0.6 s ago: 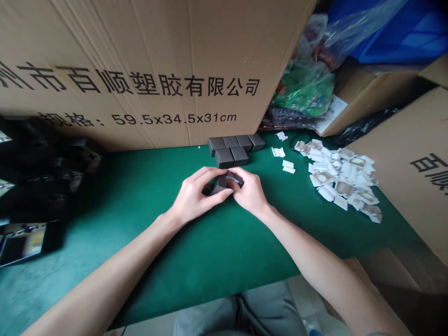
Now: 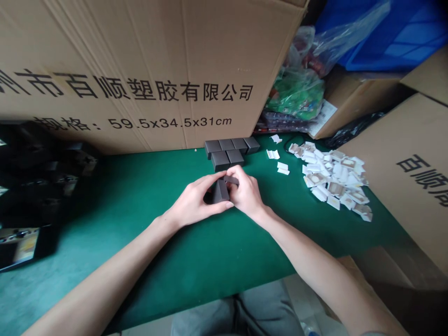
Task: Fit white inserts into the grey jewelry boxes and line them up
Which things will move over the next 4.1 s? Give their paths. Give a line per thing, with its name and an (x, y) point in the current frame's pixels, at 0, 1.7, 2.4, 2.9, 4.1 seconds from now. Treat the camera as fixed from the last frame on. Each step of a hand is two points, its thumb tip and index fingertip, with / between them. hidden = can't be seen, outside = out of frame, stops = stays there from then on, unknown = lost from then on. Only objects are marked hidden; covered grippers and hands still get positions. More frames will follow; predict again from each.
grey hinged jewelry box: (223, 188) (218, 179) (217, 180) (205, 168) (198, 165)
white box insert: hidden hidden (313, 198) (221, 193) (221, 189)
left hand: (231, 205)/(227, 174) (215, 174)/(217, 169) (214, 171)/(217, 170) (192, 157)/(203, 161) (185, 154)/(199, 154)
right hand: (230, 183)/(226, 179) (310, 286)/(275, 279) (308, 196)/(307, 195) (217, 199)/(216, 189) (223, 173)/(207, 181)

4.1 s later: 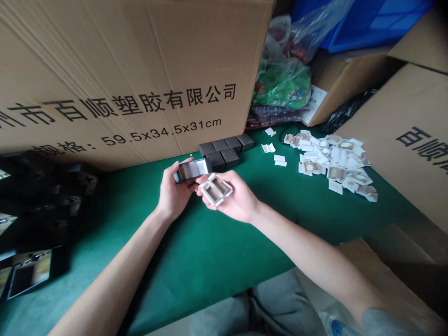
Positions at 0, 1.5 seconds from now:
grey hinged jewelry box: (193, 170) (202, 174)
white box insert: (216, 190) (212, 174)
left hand: (178, 161)/(193, 159) (204, 176)/(205, 158)
right hand: (217, 174)/(202, 185) (208, 181)/(208, 176)

